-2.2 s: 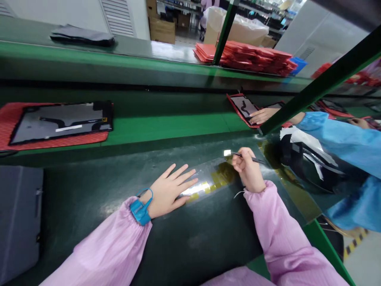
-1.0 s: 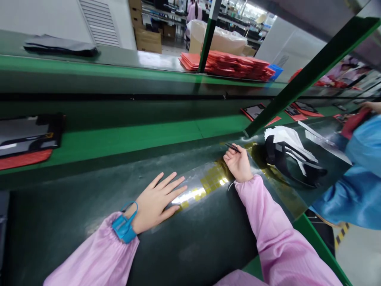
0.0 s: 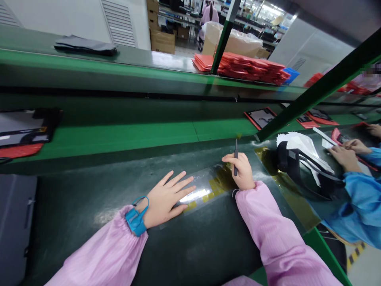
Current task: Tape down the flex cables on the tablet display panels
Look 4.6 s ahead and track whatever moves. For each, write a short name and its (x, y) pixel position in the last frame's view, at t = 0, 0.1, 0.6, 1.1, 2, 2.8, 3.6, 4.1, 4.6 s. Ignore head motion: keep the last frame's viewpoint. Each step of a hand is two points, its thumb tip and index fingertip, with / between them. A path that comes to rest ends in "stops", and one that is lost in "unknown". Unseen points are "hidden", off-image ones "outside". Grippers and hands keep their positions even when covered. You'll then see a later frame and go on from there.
black tweezers: (236, 157) (235, 157) (233, 156) (253, 124) (182, 178) (231, 184) (197, 232) (194, 240) (194, 238)
tablet display panel: (262, 118) (262, 118) (262, 118) (252, 117) (162, 147) (148, 214) (158, 199) stops
red bubble wrap sleeve: (254, 122) (254, 122) (254, 122) (241, 122) (154, 150) (145, 233) (149, 206) stops
small yellow tape piece: (239, 137) (238, 136) (236, 135) hidden hidden (195, 158) (170, 241) (166, 245) (166, 245)
left hand: (187, 206)/(197, 188) (188, 206)/(197, 188) (187, 206)/(196, 189) (185, 207)/(196, 190) (182, 146)/(179, 143) (117, 204)/(131, 183) (149, 266)/(163, 237) (152, 262)/(166, 234) (152, 263)/(165, 233)
right hand: (228, 162)/(222, 163) (228, 162)/(221, 163) (228, 161)/(221, 162) (248, 129)/(243, 128) (166, 165)/(185, 172) (238, 188)/(214, 164) (186, 235)/(192, 233) (183, 245)/(189, 244) (182, 245)/(188, 242)

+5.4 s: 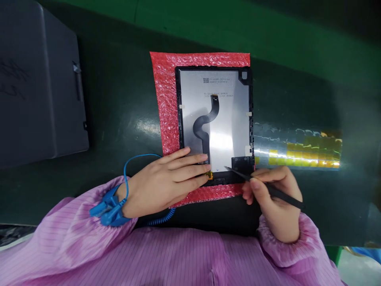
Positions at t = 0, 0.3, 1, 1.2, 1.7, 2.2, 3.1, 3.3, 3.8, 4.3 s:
black tweezers: (265, 186) (273, 187) (296, 198) (258, 199) (232, 117) (213, 109) (316, 137) (334, 140) (309, 108) (363, 95)
tablet display panel: (215, 125) (215, 125) (215, 125) (215, 125) (215, 125) (215, 125) (216, 122) (219, 73) outside outside
red bubble wrap sleeve: (204, 127) (204, 127) (204, 127) (204, 127) (204, 127) (204, 127) (208, 126) (208, 77) outside outside
small yellow tape piece: (210, 175) (210, 175) (210, 175) (210, 175) (210, 175) (210, 175) (223, 132) (226, 121) outside outside
white tape strip: hidden hidden hidden (195, 196) (207, 139) (201, 130) (199, 123) (202, 80) outside outside
right hand: (248, 181)/(258, 186) (262, 181)/(271, 186) (274, 190)/(268, 188) (212, 223)/(233, 213) (200, 138)/(226, 129) (194, 129)/(205, 119) (286, 133)/(311, 124) (304, 134)/(328, 127) (280, 112)/(290, 104) (371, 83)/(335, 76)

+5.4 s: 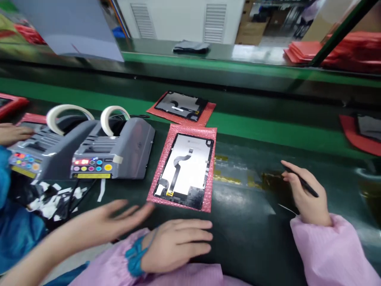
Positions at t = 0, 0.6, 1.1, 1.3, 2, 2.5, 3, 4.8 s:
black tweezers: (302, 182) (296, 190) (304, 202) (279, 204) (200, 161) (193, 161) (197, 150) hidden
tablet display panel: (185, 171) (189, 169) (195, 172) stops
red bubble wrap sleeve: (183, 168) (189, 167) (196, 169) stops
white tape strip: (102, 190) (102, 190) (96, 189) (138, 205) (178, 166) (174, 166) (176, 171) (173, 104)
left hand: (192, 243)/(208, 242) (171, 203)/(171, 185) (90, 199)/(109, 206) (146, 214)/(155, 217) (172, 198)/(184, 197) (173, 182)/(181, 176) (174, 183)/(182, 177) (259, 177)/(267, 166)
right hand: (287, 174)/(281, 165) (279, 185)/(284, 174) (291, 193)/(286, 181) (262, 193)/(261, 189) (181, 167)/(198, 167) (178, 167)/(190, 167) (182, 158)/(192, 151) unknown

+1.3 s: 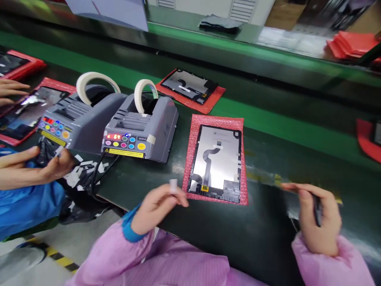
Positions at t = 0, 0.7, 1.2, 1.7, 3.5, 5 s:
black tweezers: (316, 207) (234, 151) (220, 150) (223, 139) hidden (321, 176)
tablet display panel: (377, 133) (377, 133) (377, 133) (377, 133) hidden (235, 154)
red bubble wrap sleeve: (369, 141) (369, 141) (369, 141) (369, 141) hidden (230, 156)
white tape strip: (173, 187) (212, 153) (202, 152) (202, 158) (211, 83) (211, 83)
left hand: (177, 197)/(183, 200) (199, 184)/(210, 185) (195, 168)/(203, 164) (195, 169)/(202, 164) (294, 176)/(301, 166) (225, 150)/(225, 140)
right hand: (296, 192)/(293, 188) (213, 154)/(230, 156) (203, 154)/(215, 156) (205, 145)/(218, 140) unknown

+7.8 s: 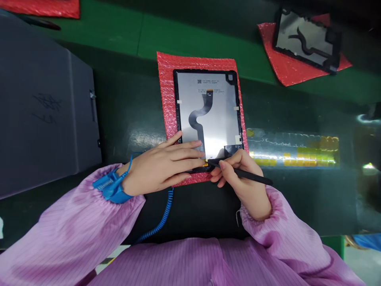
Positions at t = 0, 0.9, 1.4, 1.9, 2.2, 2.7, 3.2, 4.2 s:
black tweezers: (241, 172) (285, 175) (265, 194) (216, 115) (211, 115) (256, 64) (272, 37) (304, 169)
tablet display panel: (209, 120) (209, 120) (209, 120) (209, 120) (209, 120) (209, 124) (160, 64) outside
red bubble wrap sleeve: (202, 118) (202, 118) (202, 118) (202, 118) (202, 118) (205, 121) (158, 69) outside
tablet display panel: (307, 41) (307, 41) (307, 41) (307, 41) (307, 41) (307, 41) outside (251, 122)
red bubble wrap sleeve: (302, 51) (302, 51) (302, 51) (302, 51) (302, 51) (302, 51) (229, 22) (245, 101)
small yellow tape piece: (205, 164) (205, 164) (205, 164) (205, 164) (205, 164) (196, 133) (185, 97) outside
white tape strip: hidden hidden (208, 188) (193, 127) (191, 129) (190, 125) (146, 80) (79, 6)
right hand: (217, 163)/(225, 172) (266, 158)/(267, 168) (215, 222)/(239, 200) (187, 123)/(209, 120) (186, 121)/(207, 116) (235, 73)/(240, 55) (273, 37)/(273, 22) (279, 160)/(275, 148)

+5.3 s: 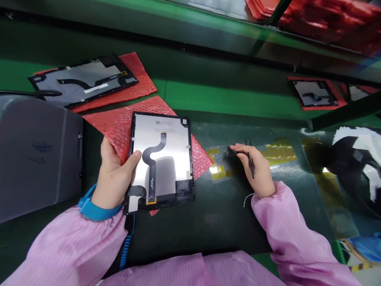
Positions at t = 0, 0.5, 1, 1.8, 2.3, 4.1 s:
black tweezers: (250, 160) (232, 178) (225, 173) (244, 161) (206, 199) (210, 198)
tablet display panel: (161, 161) (181, 168) (170, 162) (169, 158) stops
red bubble wrap sleeve: (149, 147) (163, 156) (167, 170) (167, 163) stops
small yellow tape piece: hidden hidden hidden (214, 153) (170, 195) (165, 196)
left hand: (148, 148)/(125, 125) (142, 144)/(142, 136) (151, 152)/(149, 142) (166, 207)/(176, 174) (155, 204)/(168, 181) unknown
right hand: (238, 153)/(234, 152) (207, 177)/(224, 179) (210, 164)/(214, 169) (229, 151)/(234, 159) (190, 192)/(197, 199) (202, 188)/(196, 188)

